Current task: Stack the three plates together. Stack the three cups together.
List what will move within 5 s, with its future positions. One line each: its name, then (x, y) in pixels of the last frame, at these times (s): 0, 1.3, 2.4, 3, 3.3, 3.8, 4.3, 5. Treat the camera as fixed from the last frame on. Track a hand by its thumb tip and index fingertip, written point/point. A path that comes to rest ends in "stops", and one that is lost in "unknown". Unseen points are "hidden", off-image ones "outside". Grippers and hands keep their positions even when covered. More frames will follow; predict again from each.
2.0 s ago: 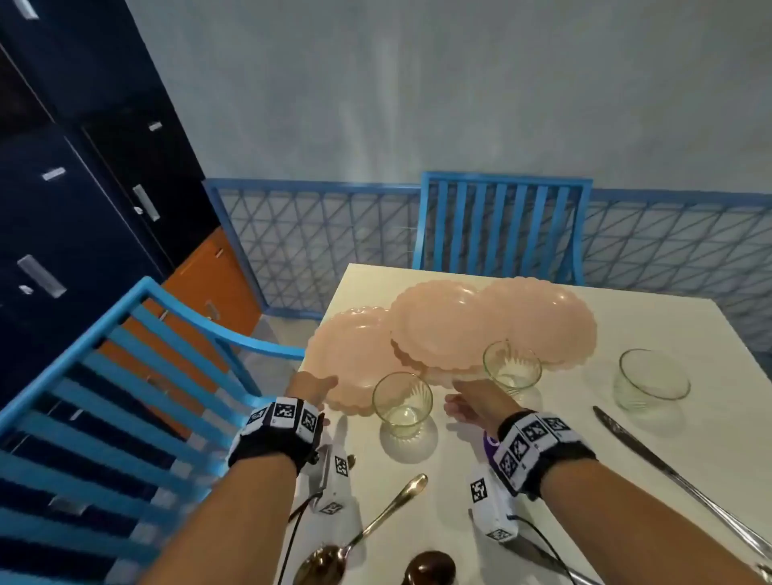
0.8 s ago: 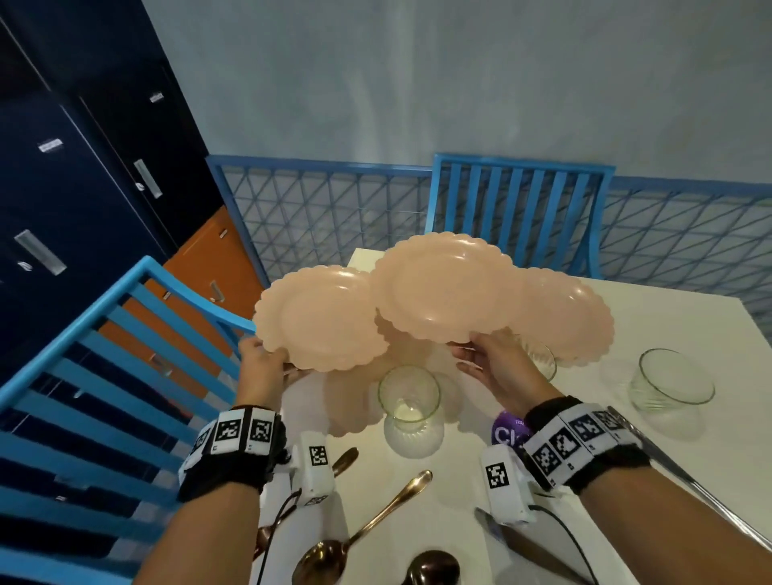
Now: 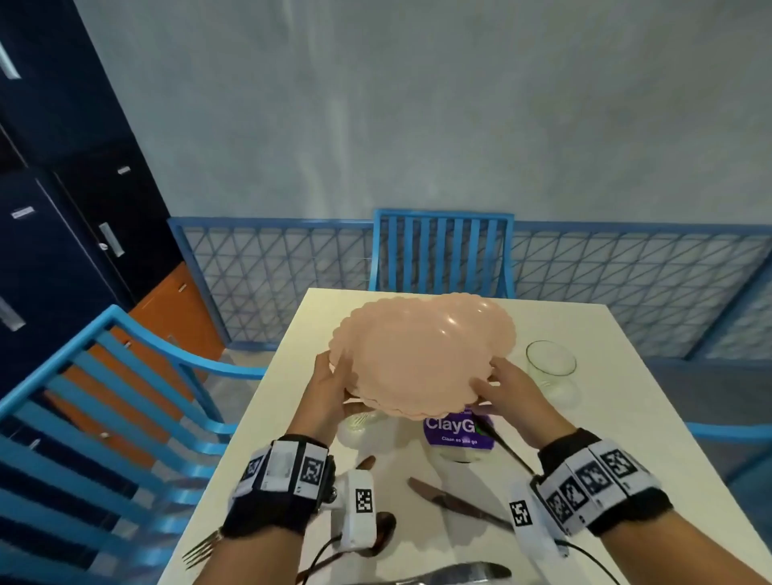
pink scalloped plate: (392, 352) (395, 318) (378, 394) hidden hidden hidden hidden hidden
pink scalloped plate: (421, 358) (417, 313) (401, 411) hidden hidden hidden hidden hidden
pink scalloped plate: (480, 326) (481, 325) (443, 367) (469, 506) outside outside outside outside
left hand: (348, 350)/(353, 350) (375, 332)/(367, 320) (352, 386)/(357, 375) (396, 503)/(407, 476) (512, 573)/(526, 554) outside outside (434, 448)/(414, 436)
right hand: (469, 380)/(471, 367) (492, 352)/(487, 353) (520, 401)/(525, 394) (579, 520)/(561, 510) outside outside outside (664, 533)/(666, 504)

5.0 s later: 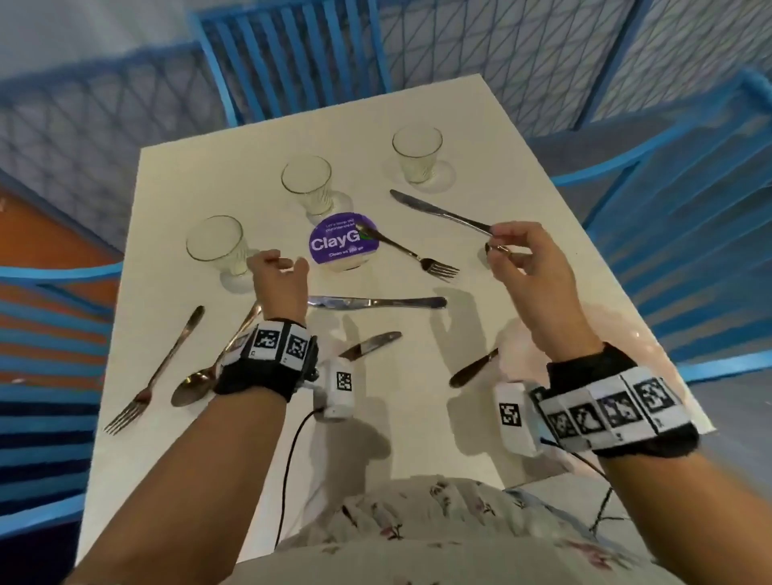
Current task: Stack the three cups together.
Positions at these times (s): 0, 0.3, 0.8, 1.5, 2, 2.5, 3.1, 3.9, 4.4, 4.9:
clear ribbed glass cup: (220, 245) (220, 245) (220, 242) (201, 160) (277, 186) (297, 179) (297, 186) (286, 221) (307, 275) hidden
clear ribbed glass cup: (309, 183) (309, 183) (310, 180) (287, 199) (285, 202) (296, 188) (295, 191) (283, 228) hidden hidden
clear ribbed glass cup: (417, 153) (417, 153) (417, 153) (417, 153) (417, 153) (417, 153) (422, 145) (302, 137) (321, 245) (382, 332)
left hand: (304, 259)/(281, 255) (248, 258)/(200, 273) (250, 256)/(208, 244) (239, 184)/(202, 162) (308, 210)/(270, 179) (329, 198)/(285, 178) (326, 205)/(289, 184) (315, 245)/(279, 214) (339, 305)/(308, 257) (399, 382)/(377, 317)
right hand: (491, 248)/(492, 225) (338, 208)/(363, 186) (299, 208)/(337, 179) (279, 233)/(304, 192) (280, 240)/(302, 199) (340, 206)/(352, 162) (395, 157)/(438, 149) (271, 164)/(316, 113) (284, 284)/(337, 217) (354, 371)/(396, 304)

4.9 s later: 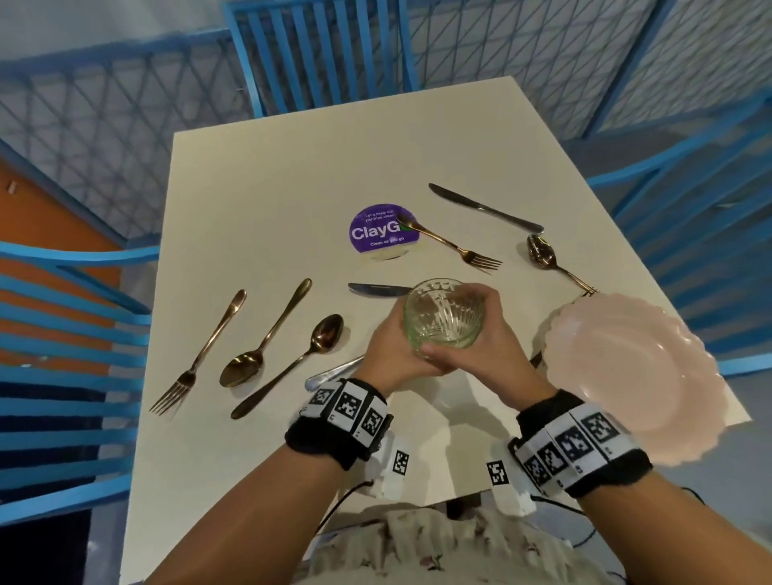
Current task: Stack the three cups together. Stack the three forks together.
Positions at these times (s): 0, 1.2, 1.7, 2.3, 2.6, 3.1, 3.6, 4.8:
clear ribbed glass cup: (443, 316) (417, 315) stops
gold fork: (201, 352) (201, 352) (199, 356) (196, 361) (215, 355) (148, 326) (289, 241) (369, 203)
gold fork: (525, 368) (525, 368) hidden hidden hidden (535, 342) (523, 326) (506, 262)
left hand: (461, 365)/(432, 302) (422, 360)/(393, 305) (227, 301)/(249, 298) (230, 335)/(239, 319) (209, 338)/(232, 332) (116, 309)/(164, 300) (265, 264)/(274, 251) (363, 235)/(392, 243)
right hand: (419, 352)/(456, 289) (405, 352)/(437, 286) (485, 357)/(501, 341) (481, 364)/(516, 348) (486, 364)/(524, 350) (502, 367)/(512, 365) (499, 372)/(514, 358) (489, 276)/(489, 275)

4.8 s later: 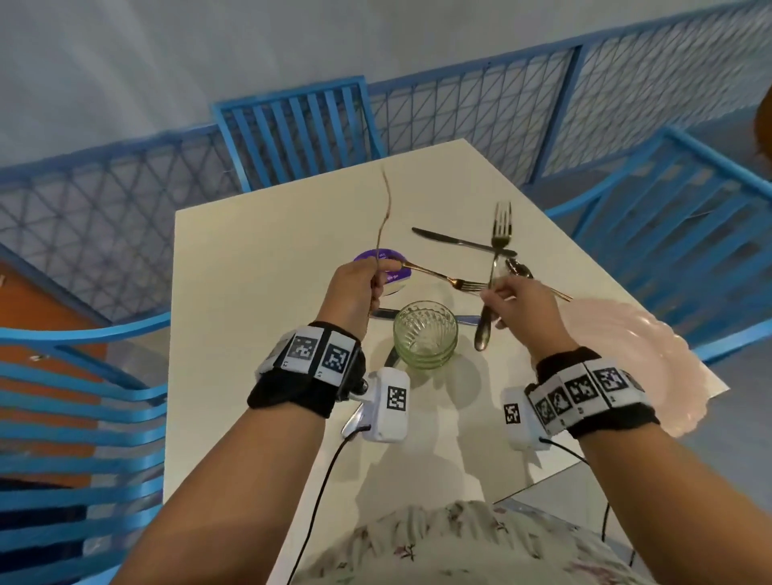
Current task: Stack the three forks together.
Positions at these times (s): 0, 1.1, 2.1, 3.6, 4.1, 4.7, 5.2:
gold fork: (381, 235) (381, 209) (378, 189) (513, 335) (545, 375) (550, 370) (553, 377)
gold fork: (495, 275) (389, 196) (390, 170) (543, 327) (575, 366) (579, 370) (578, 376)
gold fork: (438, 275) (422, 264) (417, 240) (529, 323) (552, 366) (558, 372) (570, 378)
left hand: (374, 267)/(400, 268) (367, 227)/(384, 232) (368, 225)/(371, 241) (505, 333)/(526, 352) (512, 385)/(521, 401) (510, 381)/(516, 385) (502, 386)/(500, 379)
right hand: (483, 289)/(482, 290) (438, 254)/(435, 259) (428, 235)/(429, 236) (503, 321)/(505, 343) (509, 363)/(525, 379) (518, 370)/(515, 373) (512, 362)/(515, 353)

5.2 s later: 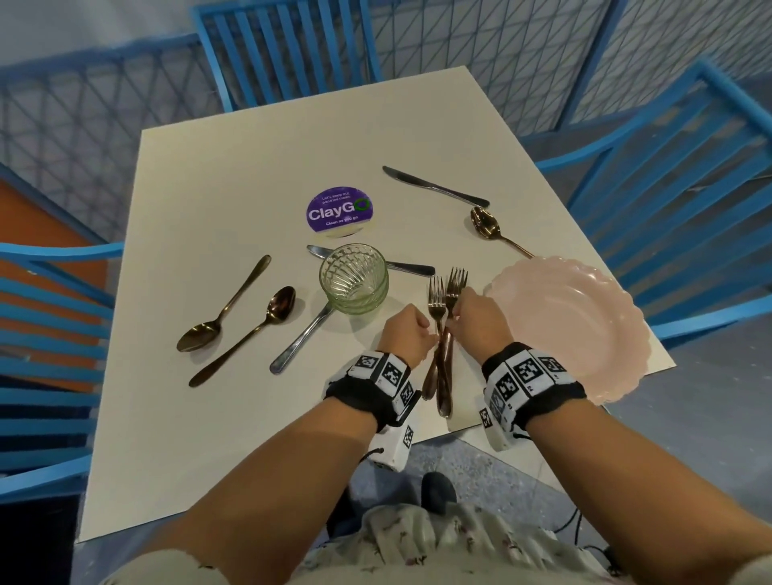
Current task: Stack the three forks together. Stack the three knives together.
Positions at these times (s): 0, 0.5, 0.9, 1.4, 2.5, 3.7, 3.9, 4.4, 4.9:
gold fork: (439, 332) (403, 369) (403, 369) (403, 369) (403, 369) (426, 323) (431, 315) (435, 308) (435, 308)
gold fork: (445, 332) (451, 316) stops
gold fork: (450, 334) (454, 315) stops
silver table knife: (303, 337) (303, 337) (318, 312) (300, 275) (375, 201) (359, 204) (369, 199) (390, 164) (380, 144)
silver table knife: (370, 262) (370, 262) (357, 252) (371, 241) (392, 208) (375, 220) (383, 214) (403, 178) (390, 160)
left hand: (435, 339)/(431, 332) (294, 327)/(289, 307) (297, 333)/(295, 322) (289, 306)/(286, 299) (387, 224)/(406, 231) (379, 233)/(386, 245) (390, 227)/(396, 238) (406, 195)/(415, 196) (396, 176)/(402, 176)
right hand: (450, 316)/(457, 308) (401, 265)/(396, 248) (398, 266)/(400, 259) (403, 268)/(407, 271) (401, 258)/(404, 257) (445, 318)/(452, 323) (445, 310)/(452, 315) (455, 201)/(457, 200) (440, 194)/(443, 184)

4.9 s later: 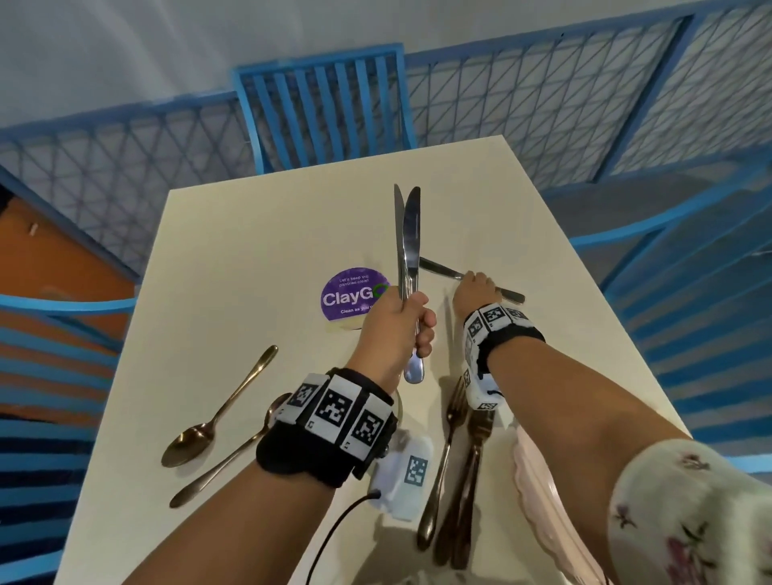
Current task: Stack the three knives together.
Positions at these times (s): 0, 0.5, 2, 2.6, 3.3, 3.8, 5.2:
gold fork: (468, 476) (468, 476) (468, 476) (468, 476) (468, 476) (468, 476) (452, 485)
gold fork: (473, 480) (473, 480) (473, 480) (473, 480) (473, 480) (473, 480) (455, 495)
silver table knife: (402, 271) (402, 270) (427, 437) (413, 463) (425, 467) (421, 452) (411, 469)
silver table knife: (413, 281) (411, 279) (447, 441) (424, 461) (434, 469) (433, 473) (426, 473)
silver table knife: (464, 277) (440, 292) (456, 445) (426, 467) (438, 471) (442, 472) (434, 459)
left hand: (418, 300)/(426, 300) (416, 293)/(425, 296) (433, 469)/(442, 460) (417, 492)/(412, 483) (437, 498)/(428, 494) (438, 502)/(410, 463) (287, 439)/(284, 419)
right hand: (468, 289)/(473, 275) (458, 292)/(461, 291) (445, 438)/(447, 457) (422, 460)/(433, 467) (449, 466)/(449, 465) (452, 491)/(464, 444) (438, 469)/(441, 423)

